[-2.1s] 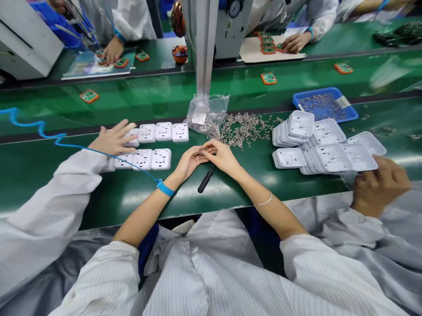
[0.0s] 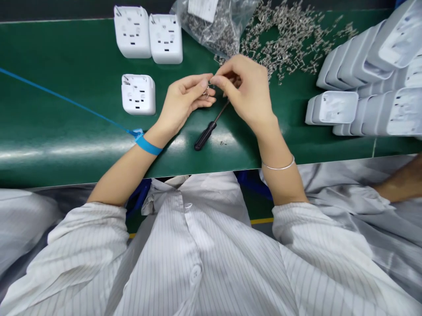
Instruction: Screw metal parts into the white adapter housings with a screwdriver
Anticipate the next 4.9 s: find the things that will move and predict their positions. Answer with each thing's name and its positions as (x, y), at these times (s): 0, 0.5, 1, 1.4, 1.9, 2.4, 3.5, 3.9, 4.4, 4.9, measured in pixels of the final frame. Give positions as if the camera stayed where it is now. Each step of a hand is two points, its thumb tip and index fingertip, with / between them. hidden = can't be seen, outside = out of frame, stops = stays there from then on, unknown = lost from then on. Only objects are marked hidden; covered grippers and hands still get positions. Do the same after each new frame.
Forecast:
small metal contact clips: (208, 87) (206, 90) (207, 91) (212, 91) (212, 88) (208, 89) (200, 84) (199, 85) (208, 82) (233, 78)
left hand: (208, 85)/(213, 82) (211, 85)/(210, 81) (210, 80)/(205, 87) (216, 86)/(207, 88) (213, 87)/(215, 83) (212, 82)/(207, 86) (209, 70)/(202, 88) (209, 74)/(207, 79) (208, 82)/(205, 81) (213, 76)/(203, 83)
right hand: (212, 78)/(214, 86) (208, 94)/(217, 82) (209, 95)/(210, 88) (210, 94)/(214, 87) (212, 91)/(214, 80) (220, 86)/(223, 81) (218, 146)/(226, 141) (237, 65)/(241, 91) (203, 80)/(215, 81) (218, 47)/(226, 77)

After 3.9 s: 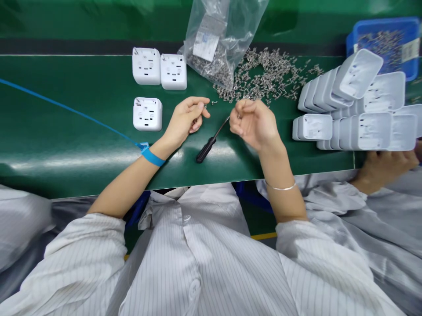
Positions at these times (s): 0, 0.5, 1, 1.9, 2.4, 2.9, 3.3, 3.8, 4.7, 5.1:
small metal contact clips: (202, 107) (209, 105) (230, 103) (205, 104) (205, 103) (209, 104) (211, 102) (209, 107) (213, 110) (206, 104)
left hand: (210, 99)/(208, 103) (209, 105)/(206, 104) (214, 101)/(205, 106) (208, 99)/(201, 104) (211, 98)/(204, 102) (212, 102)/(202, 107) (213, 104)/(203, 110) (214, 109)/(198, 113) (216, 115)/(201, 119) (210, 109)/(197, 113)
right hand: (233, 94)/(237, 113) (205, 103)/(214, 104) (218, 81)/(224, 102) (203, 110)/(204, 111) (205, 107)/(201, 111) (215, 100)/(210, 112) (216, 93)/(213, 110) (212, 96)/(212, 116) (213, 95)/(215, 111) (207, 102)/(209, 110)

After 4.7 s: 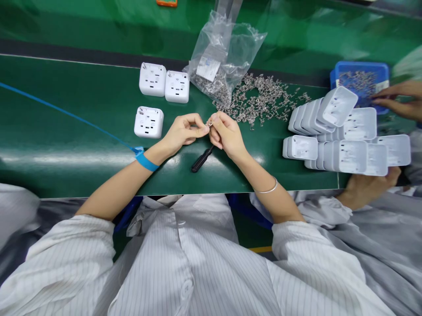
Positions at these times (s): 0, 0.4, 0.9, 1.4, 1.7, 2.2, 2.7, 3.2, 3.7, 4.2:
small metal contact clips: (210, 125) (205, 119) (214, 131) (221, 129) (217, 128) (217, 128) (222, 132) (208, 139) (251, 127) (270, 127)
left hand: (213, 130)/(199, 131) (208, 124)/(195, 126) (212, 129)/(198, 128) (200, 137)/(204, 119) (204, 133)/(207, 111) (205, 129)/(209, 108) (202, 128)/(204, 102) (216, 143)/(215, 119) (204, 123)/(200, 112) (215, 128)/(213, 120)
right hand: (212, 112)/(212, 125) (206, 118)/(208, 124) (211, 109)/(210, 128) (212, 109)/(213, 123) (200, 128)/(201, 126) (203, 126)/(205, 128) (211, 118)/(216, 127) (201, 123)/(204, 131) (237, 94)/(240, 109) (257, 120)/(259, 125)

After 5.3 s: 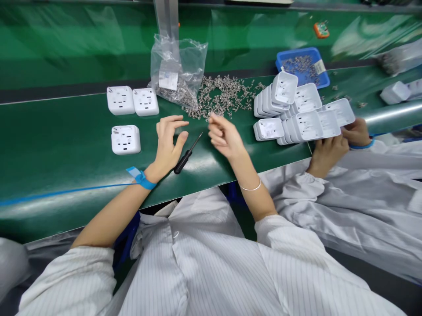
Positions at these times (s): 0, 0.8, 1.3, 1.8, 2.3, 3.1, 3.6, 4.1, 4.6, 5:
small metal contact clips: (219, 132) (245, 126) (249, 126) (254, 126) (251, 122) (246, 116) (304, 83) hidden hidden hidden
left hand: (187, 132)/(188, 124) (184, 130)/(192, 131) (184, 130)/(191, 131) (185, 131)/(191, 132) (185, 131)/(191, 131) (186, 132)/(192, 132) (180, 127)/(187, 129) (178, 127)/(185, 130) (176, 126)/(184, 128) (181, 129)/(183, 127)
right hand: (210, 112)/(210, 122) (241, 102)/(239, 115) (229, 110)/(234, 111) (250, 100)/(253, 108) (230, 105)/(233, 109) (243, 98)/(241, 104) (307, 60)/(306, 56) unknown

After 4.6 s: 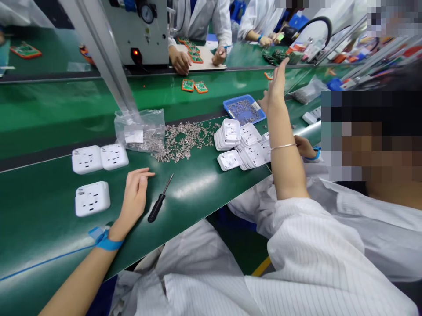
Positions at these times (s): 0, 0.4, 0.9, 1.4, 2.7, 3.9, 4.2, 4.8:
small metal contact clips: hidden hidden hidden hidden (150, 178) (149, 187) (150, 184) (152, 179)
left hand: (145, 177)/(154, 175) (150, 178)/(153, 174) (147, 177)/(150, 173) (148, 178)/(152, 174) (157, 180)/(158, 169) (156, 177)/(158, 171) (156, 179)/(155, 175) (159, 179)/(156, 170)
right hand: (284, 61)/(273, 61) (167, 130)/(174, 107) (163, 128)/(162, 124) (162, 131)/(161, 129) (157, 173)/(151, 175) (175, 162)/(173, 162) (153, 184)/(149, 180) (160, 168)/(156, 169)

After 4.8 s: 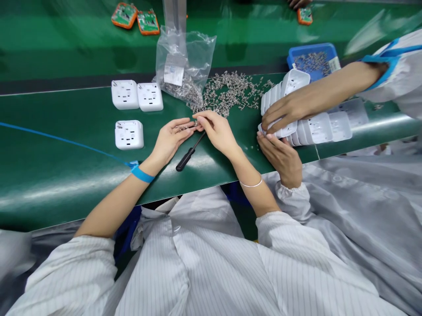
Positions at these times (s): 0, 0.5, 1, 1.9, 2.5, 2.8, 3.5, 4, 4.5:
small metal contact clips: (185, 128) (181, 137) (180, 135) (179, 130) (181, 132) (178, 131) (182, 132) (184, 131) (183, 137)
left hand: (194, 130)/(190, 121) (189, 130)/(192, 122) (187, 128)/(185, 117) (192, 125)/(188, 131) (192, 128)/(192, 131) (191, 125)/(189, 126) (183, 132)/(179, 116) (186, 128)/(182, 115) (188, 135)/(189, 125)
right hand: (197, 117)/(191, 119) (197, 119)/(200, 119) (189, 138)/(188, 139) (192, 125)/(190, 127) (201, 112)/(204, 117) (228, 105)/(223, 102) (180, 138)/(180, 131) (191, 125)/(192, 128) (194, 127)/(189, 124)

